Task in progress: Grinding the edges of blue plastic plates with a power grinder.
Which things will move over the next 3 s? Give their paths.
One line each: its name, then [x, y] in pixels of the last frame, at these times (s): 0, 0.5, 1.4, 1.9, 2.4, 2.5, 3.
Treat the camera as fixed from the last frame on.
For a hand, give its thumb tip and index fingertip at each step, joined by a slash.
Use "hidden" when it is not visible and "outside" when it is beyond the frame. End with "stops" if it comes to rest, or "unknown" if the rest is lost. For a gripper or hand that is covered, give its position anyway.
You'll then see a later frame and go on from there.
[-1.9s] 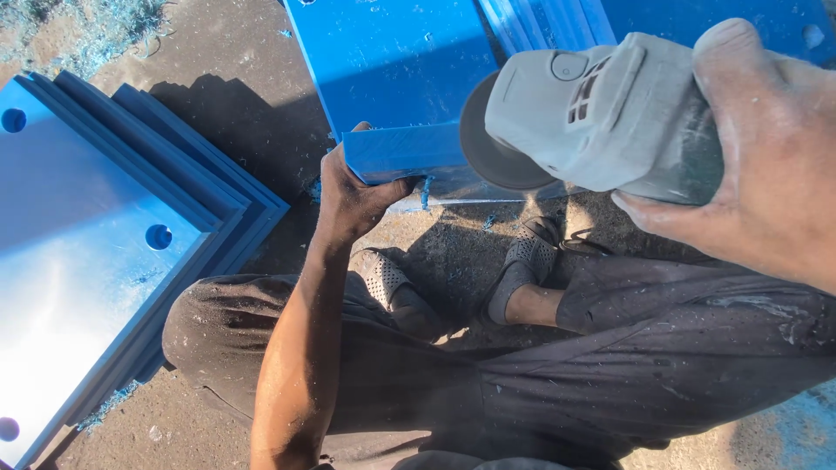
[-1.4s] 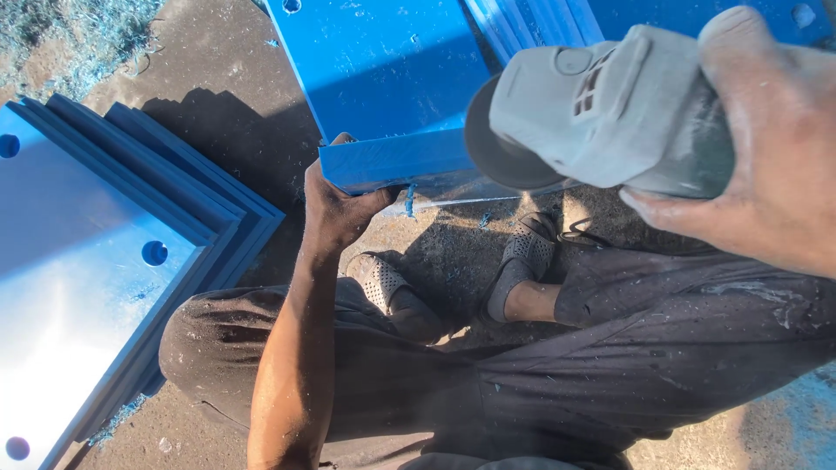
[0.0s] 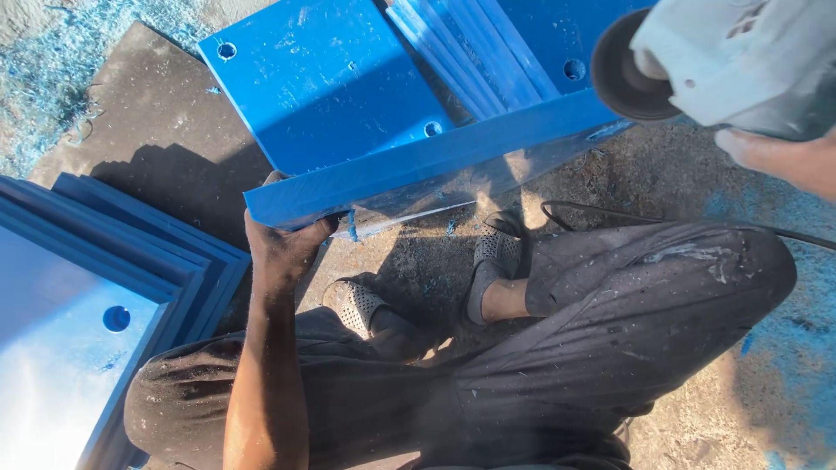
grey and green angle grinder: [777, 65] [762, 92] [824, 87] [799, 93] outside [783, 107] outside
left hand: [336, 217]/[316, 185] [334, 216]/[313, 183] [335, 221]/[309, 189] [333, 216]/[301, 183] [332, 214]/[303, 180] [330, 218]/[303, 186] [327, 215]/[297, 181]
right hand: [702, 150]/[716, 79] [699, 165]/[714, 91] [746, 158]/[761, 91] [713, 163]/[760, 71] [771, 156]/[830, 68] [734, 165]/[824, 40] [776, 157]/outside

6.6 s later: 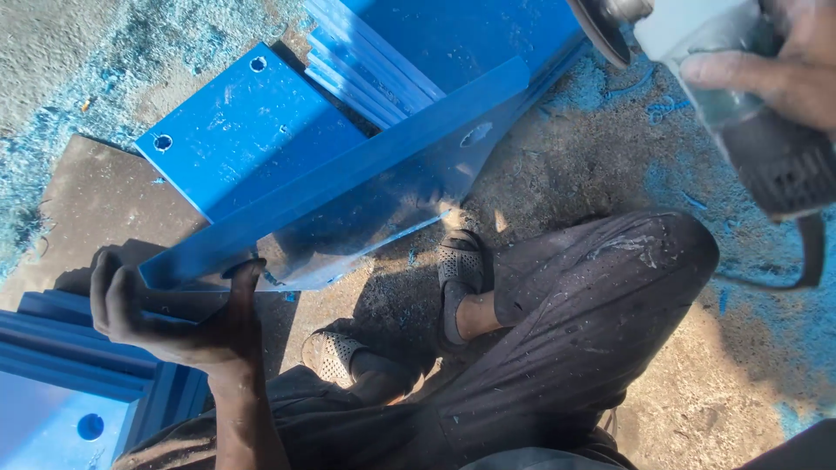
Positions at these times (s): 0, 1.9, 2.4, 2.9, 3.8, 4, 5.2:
grey and green angle grinder: [731, 85] hidden hidden [543, 174] [244, 303] [189, 328] [249, 310]
blue plastic plate with holes: [359, 202] [357, 287] [341, 277] [339, 258] [290, 309] [271, 325] [290, 315]
left hand: [263, 257]/[153, 254] [236, 335]/[144, 301] [108, 422]/[69, 423] [124, 377]/[155, 349] [130, 359]/[181, 344] [134, 355]/[185, 344] [137, 361]/[183, 341]

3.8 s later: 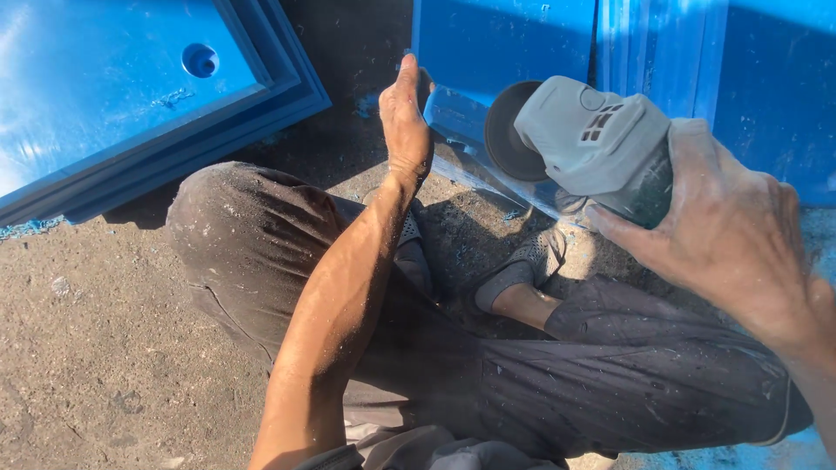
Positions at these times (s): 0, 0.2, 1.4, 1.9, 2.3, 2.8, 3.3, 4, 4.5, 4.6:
grey and green angle grinder: [627, 176] [572, 136] [623, 185] [747, 283] [652, 223] [670, 212] [703, 244] [810, 400] [793, 399] [789, 403]
blue plastic plate with holes: [555, 196] [523, 186] [550, 200] [585, 195] [501, 146] [493, 149] [532, 169] [637, 222] [596, 212] [593, 213]
left hand: [404, 60]/[431, 99] [410, 61]/[435, 103] [413, 71]/[442, 101] [408, 75]/[424, 95] [395, 59]/[429, 89] [419, 86]/[400, 57] [420, 91]/[404, 60] [533, 202]/[514, 137] [438, 76]/[428, 125] [436, 79]/[426, 134]
right hand: [599, 220]/[675, 142] [547, 194]/[610, 109] [593, 227]/[666, 165] [691, 300]/[763, 270] [631, 264]/[708, 210] [639, 252]/[719, 196] [653, 271]/[731, 225] [802, 423]/[787, 374] [763, 407]/[817, 374] [763, 418]/[810, 380]

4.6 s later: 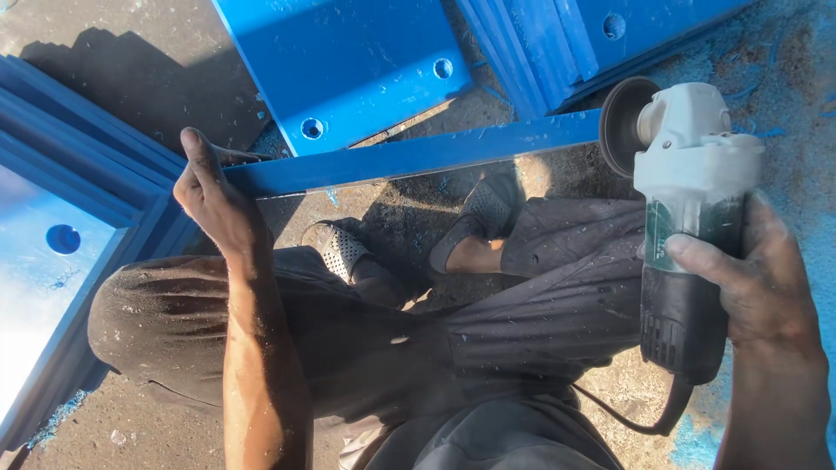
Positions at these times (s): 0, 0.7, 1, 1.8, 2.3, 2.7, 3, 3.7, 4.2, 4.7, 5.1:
grey and green angle grinder: [692, 222] [727, 229] [671, 226] [649, 218] [654, 228] [605, 231] [655, 233] [622, 224] [677, 231] [483, 233] [361, 248]
blue plastic plate with holes: [431, 155] [442, 155] [445, 161] [461, 165] [468, 170] [468, 170] [475, 167] [477, 164] [475, 160] [523, 151] [466, 165]
left hand: [185, 144]/[233, 186] [181, 175]/[178, 155] [180, 189]/[137, 175] [193, 184]/[168, 156] [199, 192]/[199, 164] [168, 186]/[243, 173] [169, 176]/[245, 175] [171, 178]/[242, 170] [188, 180]/[221, 155] [144, 182]/[241, 185] [158, 182]/[232, 184]
right hand: [672, 251]/[705, 187] [688, 238]/[750, 204] [644, 247]/[711, 203] [613, 250]/[689, 203] [620, 258]/[697, 208] [568, 269]/[633, 210] [614, 256]/[688, 216] [583, 248]/[656, 203] [631, 250]/[703, 211] [459, 277]/[512, 203] [347, 294]/[386, 211]

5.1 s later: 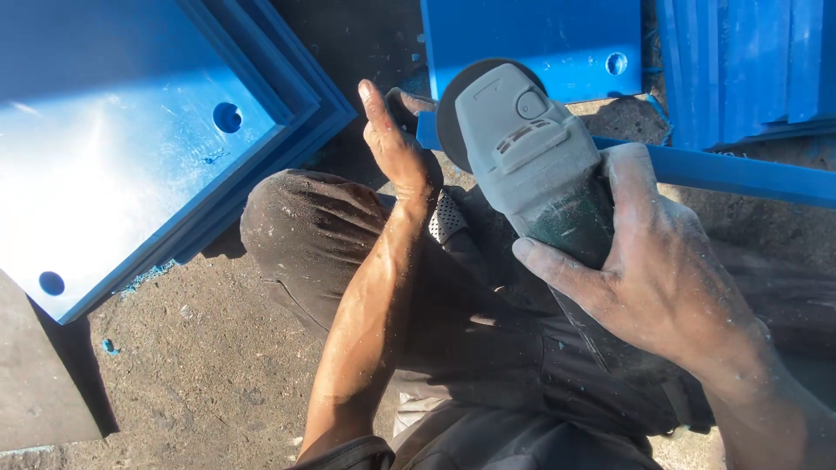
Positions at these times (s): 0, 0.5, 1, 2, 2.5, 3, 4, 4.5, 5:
grey and green angle grinder: [558, 213] [731, 275] [688, 268] [739, 298] [805, 311] outside [667, 242] outside outside
blue plastic plate with holes: [673, 166] [591, 158] [727, 181] [604, 166] [658, 172] [650, 179] [520, 156] [581, 166] [523, 175]
left hand: [360, 90]/[415, 114] [378, 85]/[416, 117] [398, 92]/[401, 85] [371, 85]/[410, 108] [412, 103]/[379, 75] [370, 81]/[399, 106] [353, 89]/[400, 122] [352, 91]/[330, 74] [300, 105]/[330, 101]
right hand: [526, 252]/[598, 184] [690, 300]/[758, 249] [654, 297]/[749, 257] [694, 321]/[779, 278] [759, 326]/[833, 286] [801, 339]/outside [631, 280]/[701, 222] outside outside

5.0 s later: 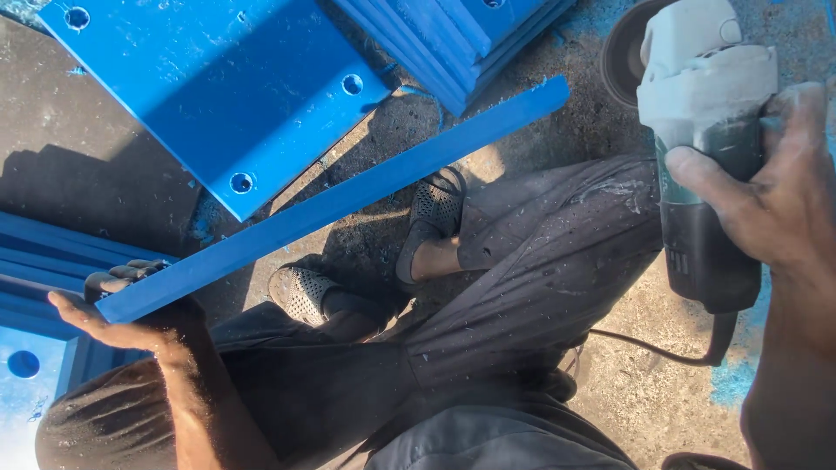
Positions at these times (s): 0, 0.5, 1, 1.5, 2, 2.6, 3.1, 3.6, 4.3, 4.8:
grey and green angle grinder: [709, 144] [683, 148] [648, 160] [682, 141] [666, 157] [455, 121] [284, 91] [260, 142] outside [673, 59]
blue plastic plate with holes: [342, 200] [351, 189] [342, 190] [337, 189] [340, 182] [354, 186] [343, 207] [330, 217] [362, 209] [334, 206]
left hand: [76, 309]/[113, 279] [126, 284]/[59, 289] [90, 299]/[55, 287] [72, 297]/[39, 290] [60, 303]/[65, 278] [108, 326]/[140, 294] [145, 310]/[172, 267] [146, 315]/[173, 274] [144, 311]/[144, 295] [82, 335]/[134, 295]
right hand: [675, 158]/[742, 105] [650, 167]/[726, 100] [623, 192]/[696, 119] [647, 161]/[731, 94] [644, 173]/[723, 96] unknown

